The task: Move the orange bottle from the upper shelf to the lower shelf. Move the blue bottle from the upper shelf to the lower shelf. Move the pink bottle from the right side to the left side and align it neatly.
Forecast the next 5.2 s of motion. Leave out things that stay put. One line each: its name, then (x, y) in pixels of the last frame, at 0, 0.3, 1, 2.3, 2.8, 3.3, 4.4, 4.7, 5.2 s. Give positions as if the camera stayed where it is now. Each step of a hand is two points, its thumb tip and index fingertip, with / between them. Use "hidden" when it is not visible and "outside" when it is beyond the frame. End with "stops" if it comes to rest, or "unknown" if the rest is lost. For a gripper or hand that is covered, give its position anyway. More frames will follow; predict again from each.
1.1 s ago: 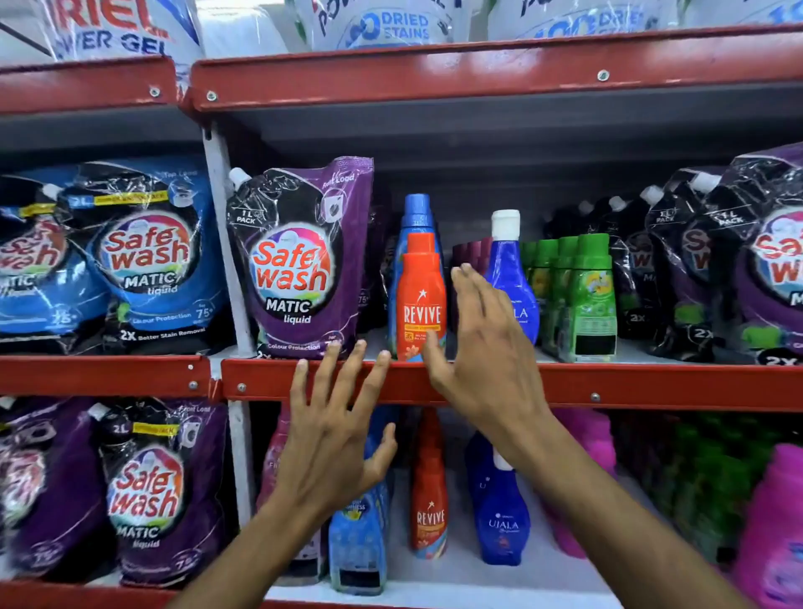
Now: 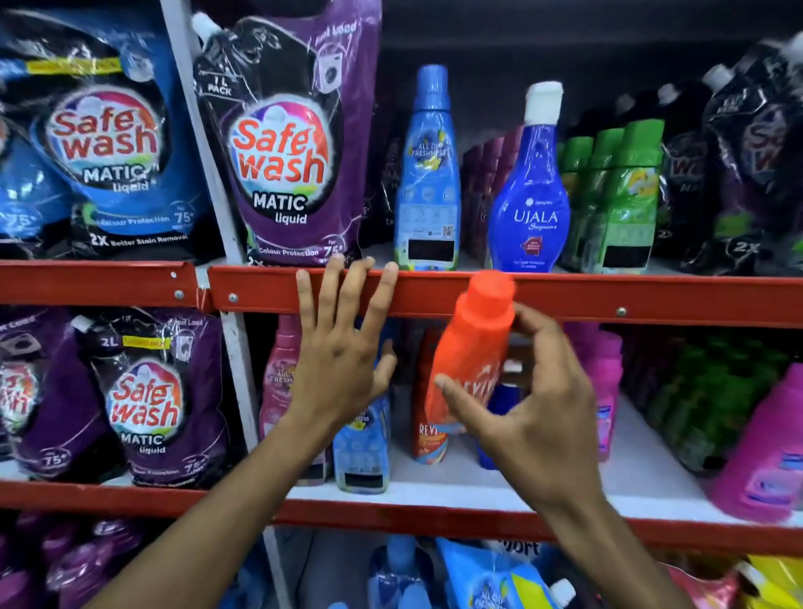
orange Revive bottle: (470, 352) (447, 426) (437, 442) stops
blue Ujala bottle with white cap: (532, 191) (532, 191) (532, 191) (644, 235) (527, 427) (512, 441) stops
pink Vanish bottle: (769, 450) (769, 450) (769, 450) (769, 450) (769, 450) (769, 450) (774, 438) (703, 434) (621, 429)
left hand: (386, 345)/(381, 262) (381, 341)/(382, 260) (390, 343)/(380, 261) (452, 336)/(459, 260) (454, 338)/(456, 258) (461, 347)/(458, 259) (583, 602)/(594, 520) (581, 600)/(599, 518) (583, 583)/(591, 514)
right hand: (436, 383)/(497, 309) (424, 444)/(464, 397) (463, 413)/(489, 366) (559, 293)/(670, 226) (491, 461)/(544, 413) (478, 474)/(529, 425) (724, 480)/(802, 476) (656, 473)/(722, 462) (590, 470)/(648, 451)

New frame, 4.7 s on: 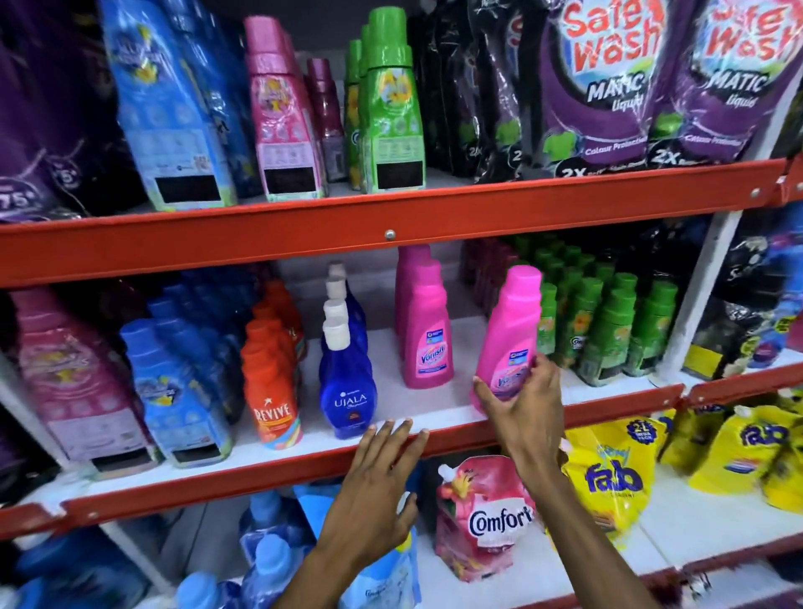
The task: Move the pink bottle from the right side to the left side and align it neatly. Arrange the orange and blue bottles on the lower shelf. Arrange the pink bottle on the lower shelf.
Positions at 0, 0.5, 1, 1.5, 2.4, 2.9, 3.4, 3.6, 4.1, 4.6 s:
pink Vanish bottle: (511, 339) (443, 349) stops
left hand: (412, 506)/(426, 432) (411, 492)/(418, 430) (283, 449)/(287, 436) (265, 436)/(245, 406) (265, 435)/(256, 417) (277, 439)/(279, 428) (330, 416)/(320, 393) (331, 415)/(322, 395) (343, 421)/(341, 408) (447, 401)/(425, 381)
right hand: (474, 381)/(528, 360) (417, 392)/(470, 364) (364, 394)/(412, 355) (286, 426)/(284, 398) (289, 430)/(282, 410) (360, 414)/(355, 406) (374, 411)/(371, 388) (373, 412)/(372, 390) (428, 416)/(421, 407) (473, 396)/(467, 373)

